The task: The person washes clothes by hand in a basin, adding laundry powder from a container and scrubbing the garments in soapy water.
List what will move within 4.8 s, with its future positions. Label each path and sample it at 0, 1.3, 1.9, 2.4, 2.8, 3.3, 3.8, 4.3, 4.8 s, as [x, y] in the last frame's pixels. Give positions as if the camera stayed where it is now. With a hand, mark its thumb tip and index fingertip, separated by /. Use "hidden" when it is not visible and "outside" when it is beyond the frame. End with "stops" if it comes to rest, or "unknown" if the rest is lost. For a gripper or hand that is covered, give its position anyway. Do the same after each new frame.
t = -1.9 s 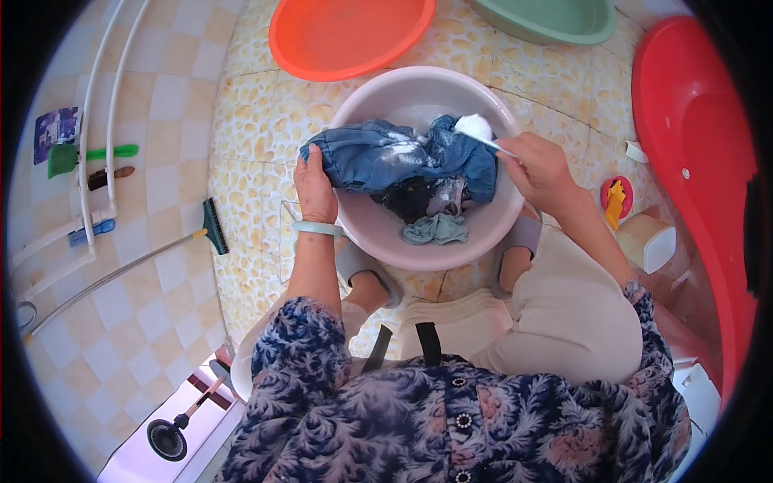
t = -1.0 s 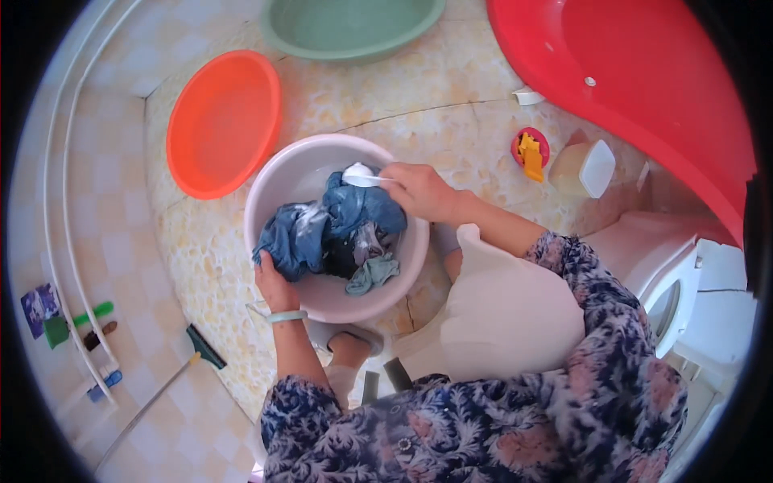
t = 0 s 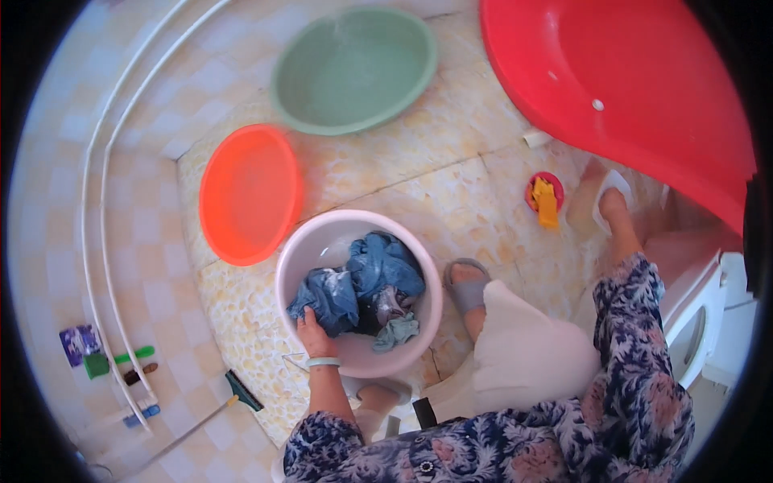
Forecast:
white plastic detergent scoop: hidden [600, 189] [366, 255] [379, 250] [602, 179] hidden hidden hidden hidden
left hand: [303, 308]/[308, 303] [303, 312]/[312, 306] [303, 317]/[310, 311] [299, 320]/[311, 312] [301, 319]/[308, 314] [316, 313]/[319, 308] [332, 307]/[336, 303] [338, 313]/[342, 310] [337, 314]/[342, 309]
right hand: [600, 196]/[604, 195] [612, 187]/[611, 194] [397, 257]/[385, 251] [404, 245]/[401, 244] [605, 196]/[601, 194] [597, 153]/[596, 149] outside outside outside

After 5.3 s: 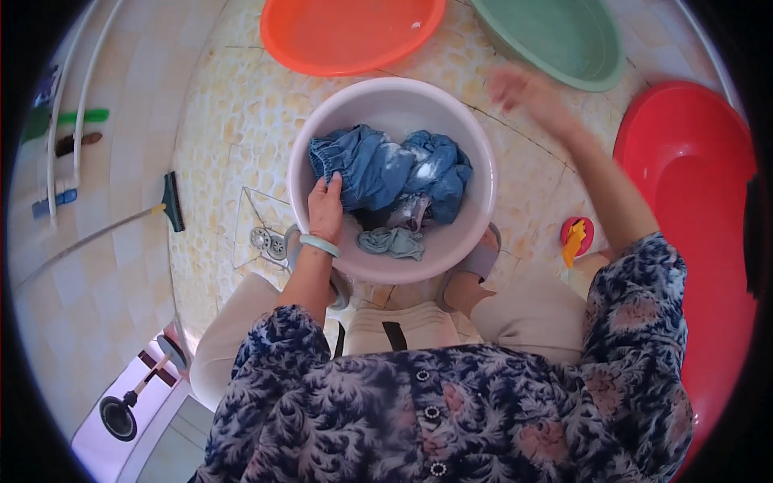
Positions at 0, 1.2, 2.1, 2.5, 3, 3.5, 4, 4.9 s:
blue denim garment: [391, 168] [385, 143] [395, 146] [376, 158] [387, 167] [401, 160] [394, 172] [389, 147]
left hand: [334, 172]/[345, 176] [379, 167]/[353, 139] [371, 151]/[364, 144] [368, 185]/[361, 177] [372, 168]/[361, 165] [375, 135]/[372, 133] [384, 160]/[377, 152] [392, 178]/[385, 160]
right hand: [505, 84]/[493, 71] [401, 148]/[411, 118] [422, 113]/[428, 115] [386, 151]/[390, 128] [388, 136]/[394, 130] [409, 126]/[417, 115] [395, 148]/[392, 134] [405, 169]/[398, 145]

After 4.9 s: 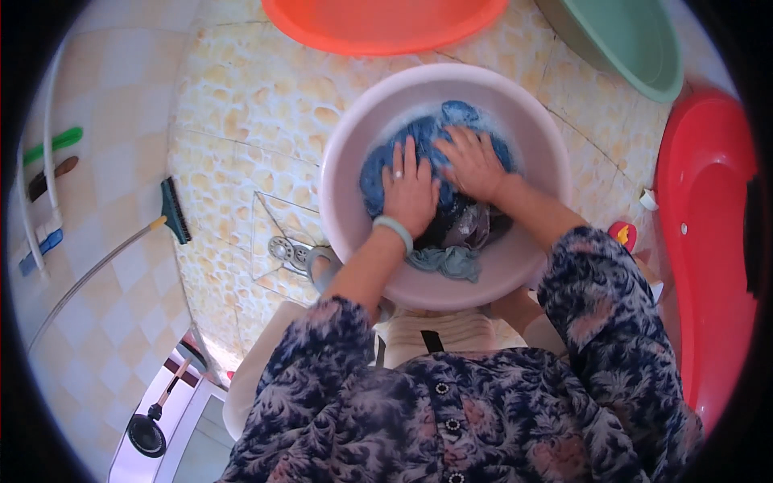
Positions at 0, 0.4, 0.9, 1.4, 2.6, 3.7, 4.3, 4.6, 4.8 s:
blue denim garment: [428, 142] [430, 159] [436, 153] [425, 160] [410, 138] stops
light teal underwear: [446, 261] [446, 261] [446, 261] [446, 261] [446, 261] [421, 241] [391, 288] [380, 224] [383, 224]
mauve underwear: [471, 225] [471, 225] [471, 225] [471, 225] [459, 196] stops
black and brown patterned garment: [437, 228] [437, 228] [437, 228] [437, 228] [431, 214] [419, 196] [372, 239] stops
left hand: [432, 179]/[423, 158] [409, 131]/[407, 124] [445, 205]/[443, 164] [406, 132]/[397, 130] [427, 194]/[426, 164] [381, 198]/[380, 187] [383, 194]/[433, 186] [432, 202]/[440, 179] [420, 189]/[427, 173]
right hand: [445, 168]/[438, 140] [436, 115]/[441, 114] [466, 187]/[455, 156] [441, 122]/[440, 115] [452, 179]/[451, 161] [436, 226]/[441, 209] [413, 251]/[421, 229] [444, 187]/[453, 173] [426, 191]/[421, 170]

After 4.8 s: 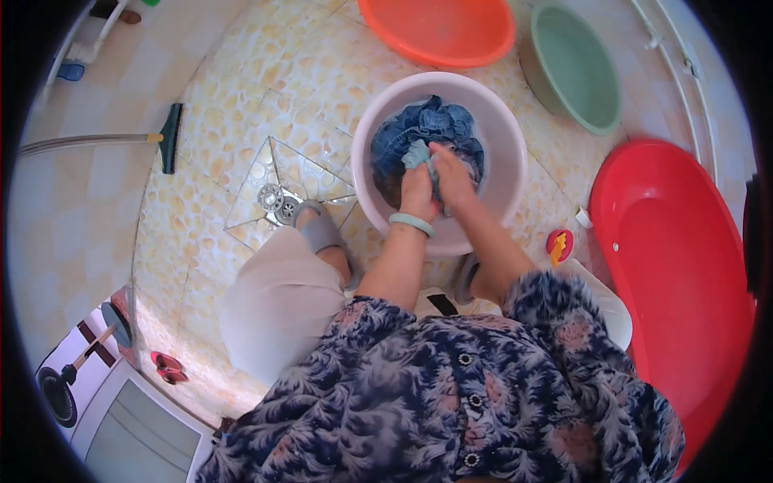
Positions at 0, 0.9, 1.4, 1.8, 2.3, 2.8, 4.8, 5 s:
light teal underwear: [420, 159] [422, 147] [418, 146] [410, 143] [429, 146] [452, 151] [446, 151] [451, 156]
right hand: [439, 163]/[434, 151] [441, 169]/[441, 158] [438, 170]/[445, 157] [430, 171]/[434, 155] [433, 162]/[437, 148] [451, 152]/[454, 144] [437, 156]/[442, 160] [436, 151]/[441, 154]

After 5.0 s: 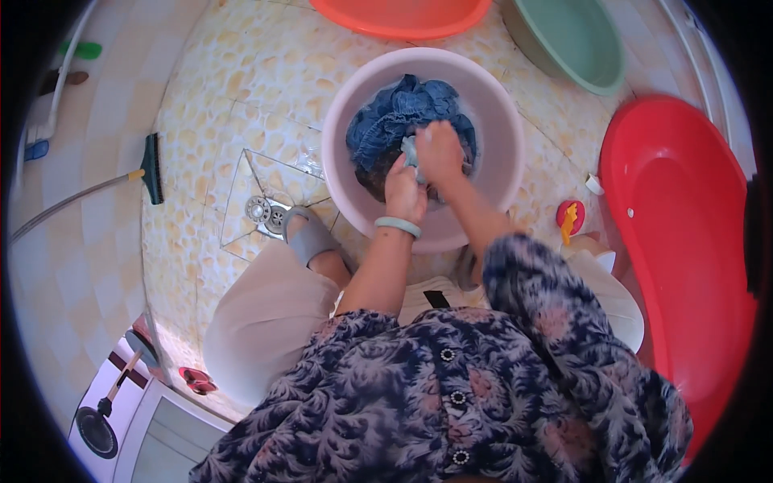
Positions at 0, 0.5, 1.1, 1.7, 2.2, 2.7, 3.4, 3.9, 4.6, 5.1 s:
light teal underwear: [413, 153] [436, 134] [421, 160] [421, 175] [426, 162] [438, 145] [394, 138] [401, 158] [416, 168] [407, 182]
left hand: [411, 165]/[413, 142] [398, 163]/[395, 156] [401, 142]/[423, 133] [400, 138]/[420, 137] [400, 133]/[419, 130] [399, 141]/[433, 131] [400, 143]/[408, 133] [391, 142]/[409, 144] [401, 136]/[413, 139] [394, 141]/[405, 149]
right hand: [410, 137]/[418, 139] [481, 101]/[475, 100] [425, 116]/[428, 120] [413, 138]/[416, 144] [420, 121]/[413, 127] [469, 106]/[455, 106] [398, 148]/[405, 147] [404, 146]/[409, 141] [411, 137]/[413, 148] [394, 151]/[405, 163]

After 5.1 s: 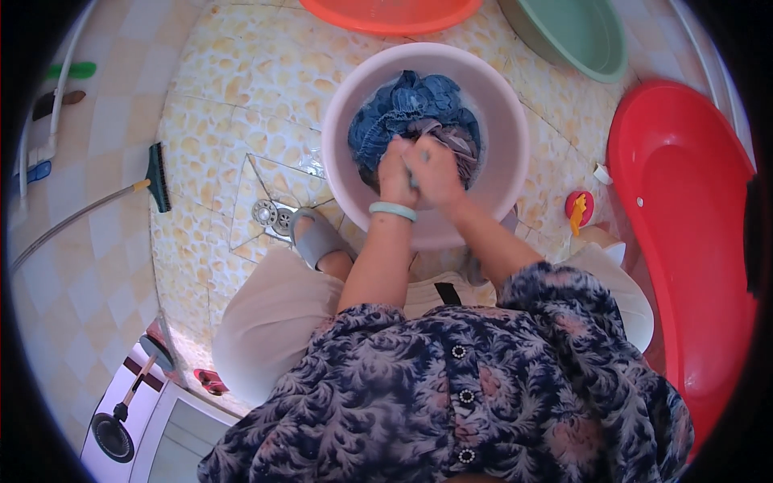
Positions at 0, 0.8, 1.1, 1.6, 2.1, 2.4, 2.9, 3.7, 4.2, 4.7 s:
light teal underwear: [414, 179] [427, 164] [431, 137] [428, 131] [421, 150] [437, 132] [468, 142] [445, 153] [440, 178] [408, 179]
left hand: [400, 138]/[411, 145] [412, 137]/[423, 138] [403, 135]/[421, 134] [411, 103]/[437, 89] [393, 146]/[408, 92] [383, 131]/[385, 105] [395, 145]/[407, 118] [391, 121]/[413, 116] [408, 112]/[440, 115] [388, 124]/[416, 126]
right hand: [400, 148]/[412, 160] [419, 120]/[424, 132] [413, 130]/[425, 127] [475, 78]/[452, 74] [447, 138]/[435, 106] [505, 104]/[490, 87] [582, 113]/[560, 91] [512, 103]/[486, 97] [422, 132]/[430, 131] [391, 173]/[393, 157]

